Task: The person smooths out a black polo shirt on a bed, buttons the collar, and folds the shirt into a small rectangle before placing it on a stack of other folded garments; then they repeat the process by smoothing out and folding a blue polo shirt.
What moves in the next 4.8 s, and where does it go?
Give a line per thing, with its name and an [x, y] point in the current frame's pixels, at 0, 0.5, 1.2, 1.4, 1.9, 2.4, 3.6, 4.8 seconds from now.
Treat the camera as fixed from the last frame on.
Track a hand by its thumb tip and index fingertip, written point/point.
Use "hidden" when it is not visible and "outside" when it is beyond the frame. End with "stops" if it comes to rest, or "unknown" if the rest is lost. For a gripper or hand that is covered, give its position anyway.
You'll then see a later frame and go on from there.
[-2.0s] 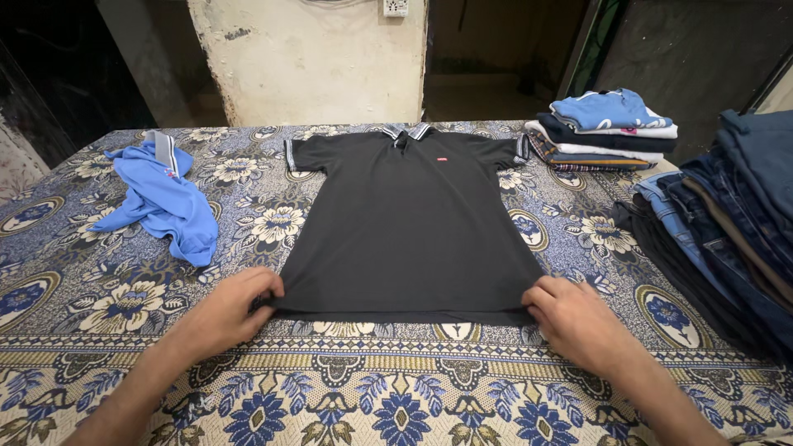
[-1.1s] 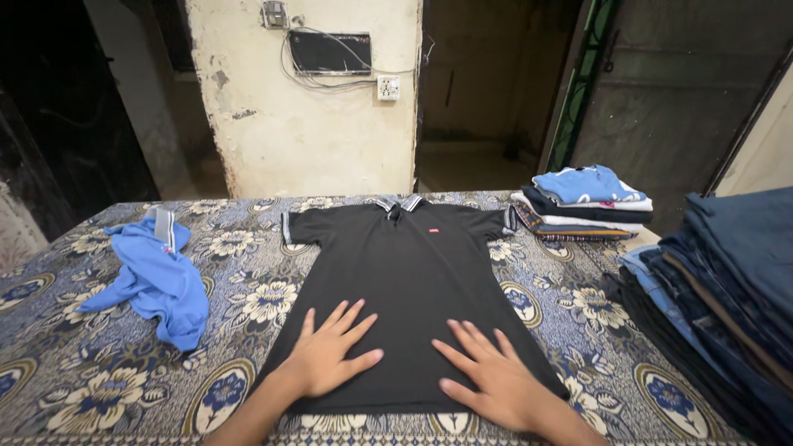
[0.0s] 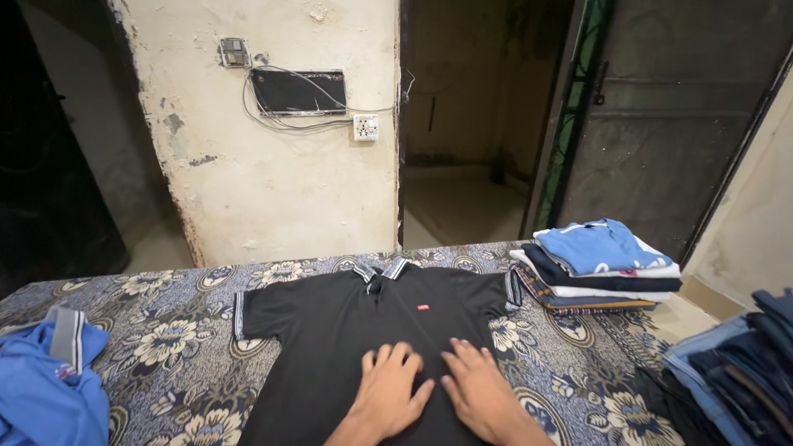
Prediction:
black polo shirt: [382, 369] [383, 344] [379, 340] [378, 341] [377, 339] [378, 334] [384, 326] [379, 328]
left hand: [429, 389]/[418, 369] [433, 354]/[419, 325] [431, 334]/[413, 309] [433, 332]/[415, 307] [480, 321]/[463, 298] [481, 323]/[464, 300] [372, 262]/[366, 258] [357, 267]/[362, 256]
right hand: [447, 382]/[451, 356] [460, 341]/[464, 319] [444, 319]/[448, 295] [460, 309]/[460, 290] [511, 294]/[520, 287] [472, 293]/[470, 283] [392, 257]/[413, 261] [392, 267]/[403, 255]

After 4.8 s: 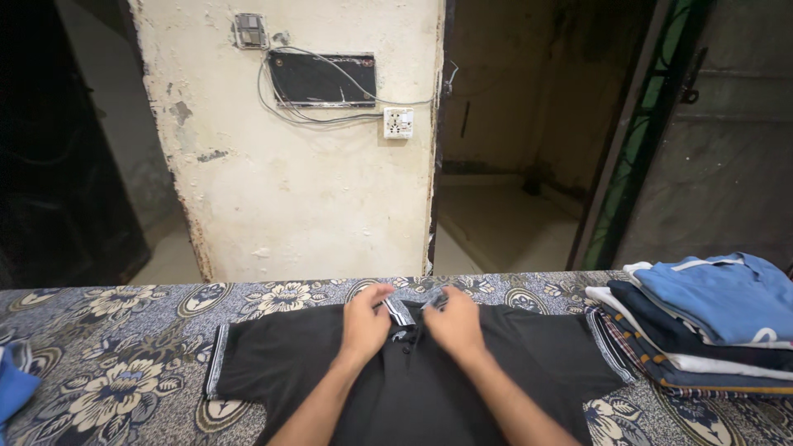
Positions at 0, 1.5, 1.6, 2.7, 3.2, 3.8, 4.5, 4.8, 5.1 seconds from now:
black polo shirt: [411, 394] [419, 416] [420, 416] [412, 405] [416, 420] [416, 434] [416, 429] [415, 427] [416, 421]
left hand: [383, 305]/[391, 289] [230, 362]/[196, 361] [231, 366]/[199, 358] [397, 328]/[393, 310] [411, 356]/[409, 354] [410, 349]/[408, 347] stops
right hand: [431, 307]/[445, 289] [268, 416]/[296, 363] [267, 416]/[294, 364] [429, 326]/[438, 322] [425, 354]/[432, 357] [415, 357]/[428, 361] [426, 359]/[417, 353] [419, 354]/[419, 351] [414, 356]/[417, 356]

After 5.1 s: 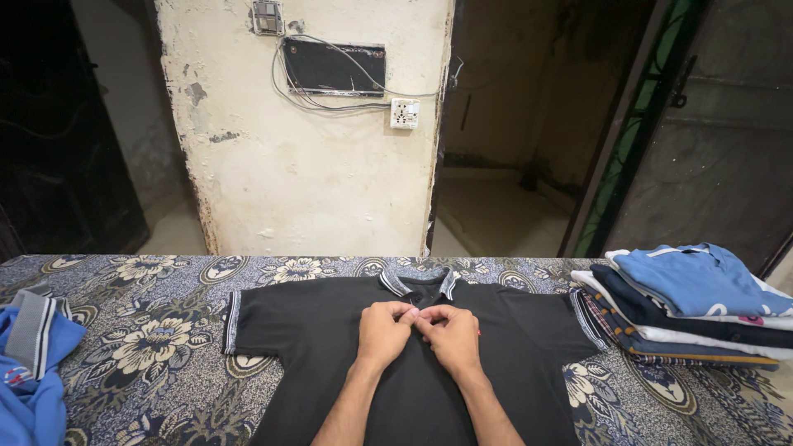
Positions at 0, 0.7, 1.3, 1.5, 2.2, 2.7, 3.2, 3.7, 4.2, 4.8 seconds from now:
left hand: [417, 310]/[414, 309] [415, 312]/[413, 306] [411, 312]/[401, 301] [414, 313]/[401, 303] [417, 322]/[417, 313] [428, 323]/[426, 316] [425, 325]/[421, 312] [419, 312]/[419, 306] [422, 295]/[418, 295] [417, 285]/[412, 280]
right hand: [417, 318]/[420, 318] [426, 314]/[427, 320] [422, 314]/[424, 311] [428, 311]/[430, 312] [431, 308]/[435, 309] [436, 300]/[439, 311] [437, 291]/[444, 293] [428, 304]/[437, 304] [432, 296]/[437, 299] [421, 293]/[431, 297]

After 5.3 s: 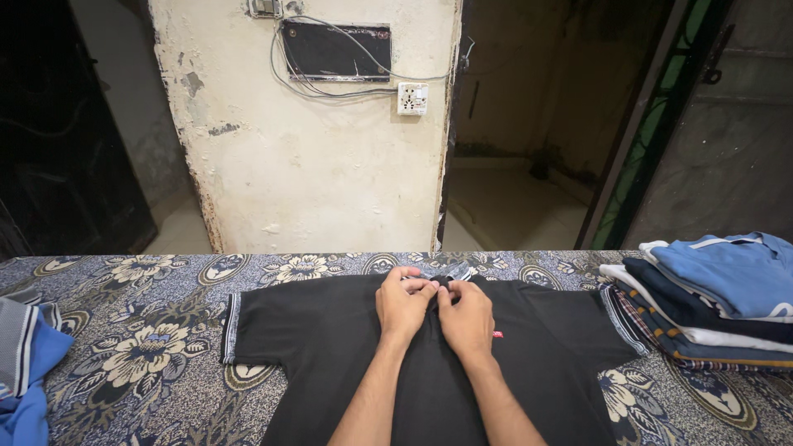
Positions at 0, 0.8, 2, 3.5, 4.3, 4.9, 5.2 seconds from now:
left hand: [434, 283]/[417, 273] [432, 285]/[414, 277] [425, 285]/[410, 284] [435, 286]/[426, 280] [437, 297]/[436, 289] [430, 289]/[426, 289] [431, 290]/[427, 291]

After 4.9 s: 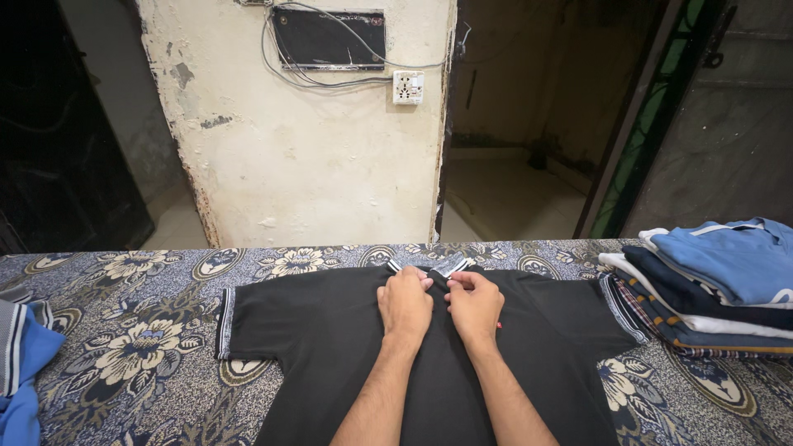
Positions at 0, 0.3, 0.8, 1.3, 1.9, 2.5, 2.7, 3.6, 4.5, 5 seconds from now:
black polo shirt: [434, 367] [434, 365] [434, 364] [434, 364] [434, 364] [434, 363] [433, 363] [433, 357] [431, 353] [426, 351]
left hand: [426, 281]/[423, 280] [428, 282]/[424, 282] [427, 284]/[421, 280] [434, 291]/[427, 284] [437, 289]/[426, 286] [428, 280]/[421, 279] [437, 280]/[423, 279] [436, 290]/[424, 290] [417, 296]/[414, 255] [400, 251]/[389, 242]
right hand: [454, 281]/[453, 274] [453, 282]/[452, 275] [452, 282]/[451, 275] [452, 282]/[450, 277] [451, 283]/[449, 276] [450, 282]/[449, 277] [451, 283]/[449, 277] [449, 291]/[445, 286] [444, 305]/[444, 262] [451, 249]/[470, 251]

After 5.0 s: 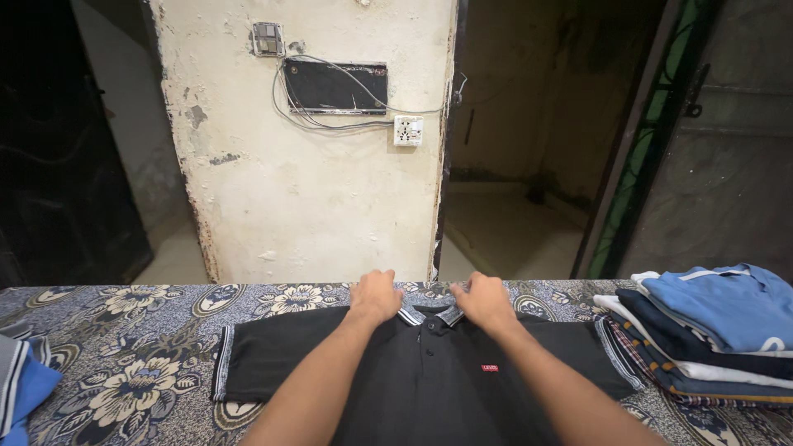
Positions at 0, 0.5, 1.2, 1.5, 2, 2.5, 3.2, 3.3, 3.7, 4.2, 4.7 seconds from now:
black polo shirt: [428, 391] [430, 392] [426, 390] [429, 393] [432, 397] [431, 418] outside outside outside outside outside
left hand: [402, 287]/[391, 278] [406, 288]/[397, 284] [421, 315]/[420, 310] [420, 327]/[414, 325] [393, 350]/[381, 320] [400, 375]/[387, 353] outside/[255, 440] outside/[268, 437] outside/[279, 417] outside outside/[274, 408]
right hand: [453, 286]/[472, 287] [464, 292]/[463, 303] [442, 312]/[439, 301] [455, 332]/[442, 322] [499, 365]/[496, 335] [466, 404]/[482, 362] outside/[592, 433] outside/[613, 436] outside outside/[580, 442] outside/[650, 385]

